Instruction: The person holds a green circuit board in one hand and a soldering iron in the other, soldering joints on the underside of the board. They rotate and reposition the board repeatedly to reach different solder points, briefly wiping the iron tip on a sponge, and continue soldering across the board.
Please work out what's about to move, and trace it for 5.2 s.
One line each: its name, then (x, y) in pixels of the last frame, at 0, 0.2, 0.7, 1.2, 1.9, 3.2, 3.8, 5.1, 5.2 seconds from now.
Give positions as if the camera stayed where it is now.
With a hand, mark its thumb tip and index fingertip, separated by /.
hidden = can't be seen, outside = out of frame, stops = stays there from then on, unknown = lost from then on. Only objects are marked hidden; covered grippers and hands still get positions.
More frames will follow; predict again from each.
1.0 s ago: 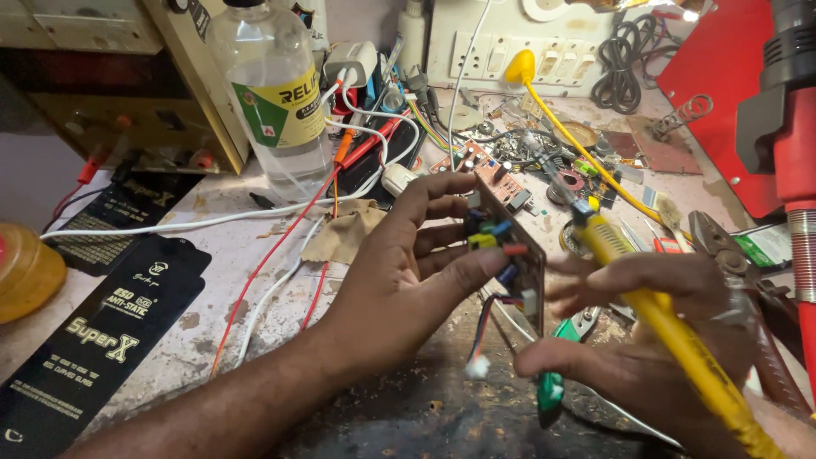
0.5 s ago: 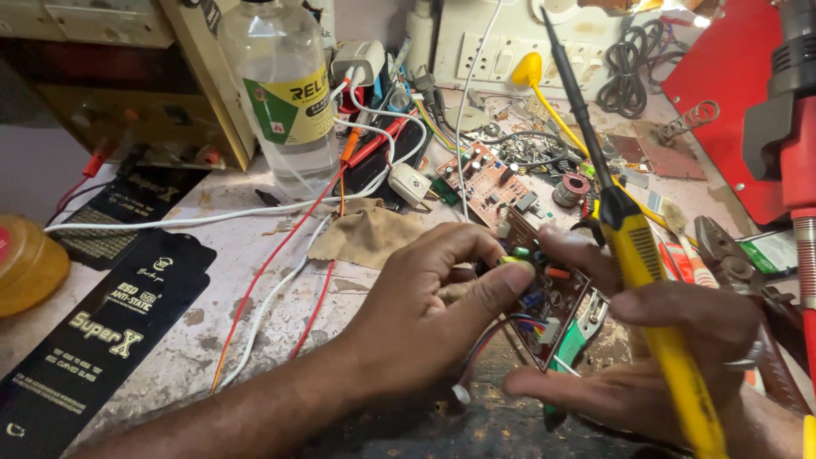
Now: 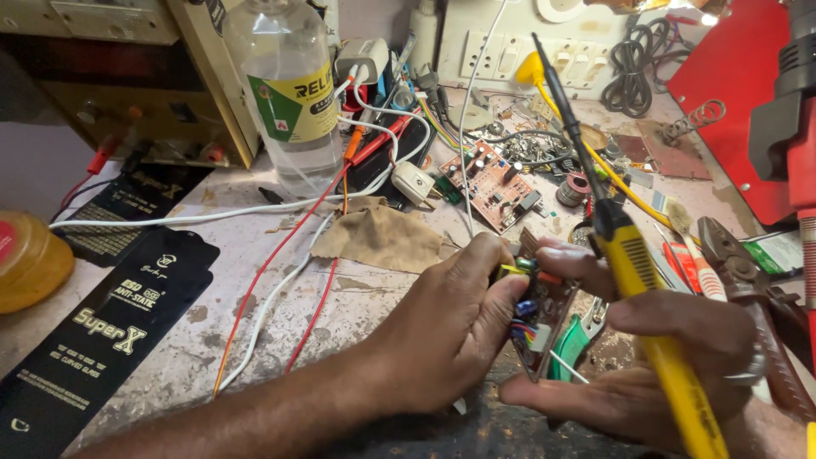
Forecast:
green circuit board: (535, 301) (490, 270) (469, 262) (462, 261) (448, 259) (439, 272) (427, 279) stops
yellow soldering iron: (632, 261) (695, 244) (800, 206) (765, 221) (723, 247) (649, 233) (650, 247) stops
left hand: (516, 284)/(506, 270) (484, 250)/(496, 238) (448, 239)/(492, 248) (438, 241)/(468, 236) (430, 247)/(449, 261) (422, 270)/(449, 267) (418, 278)/(437, 293) (421, 287)/(440, 284) (419, 288)/(442, 283)
right hand: (567, 374)/(593, 273) (622, 344)/(660, 264) outside/(803, 207) outside/(808, 224) (814, 244)/(760, 244) (729, 205)/(665, 238) (713, 230)/(676, 243) stops

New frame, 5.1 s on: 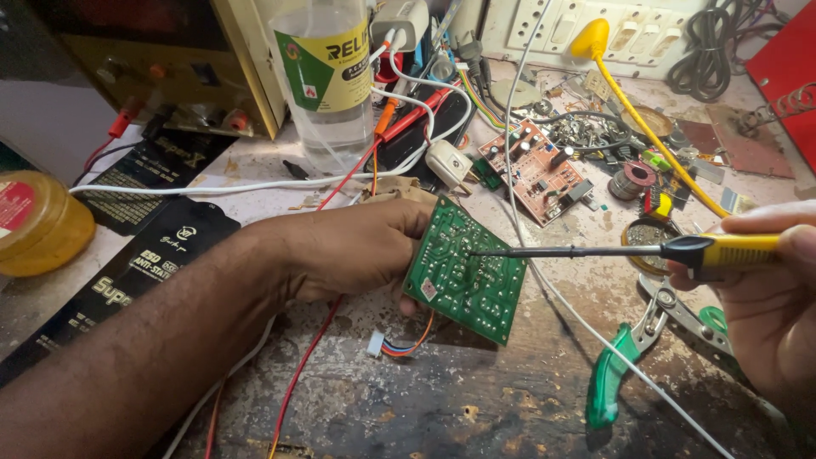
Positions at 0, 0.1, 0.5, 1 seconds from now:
yellow soldering iron: (714, 251) (715, 251) (713, 248) (738, 272)
right hand: (797, 237)/(751, 249) (795, 238)/(751, 250) (795, 232)/(750, 247) outside/(777, 270)

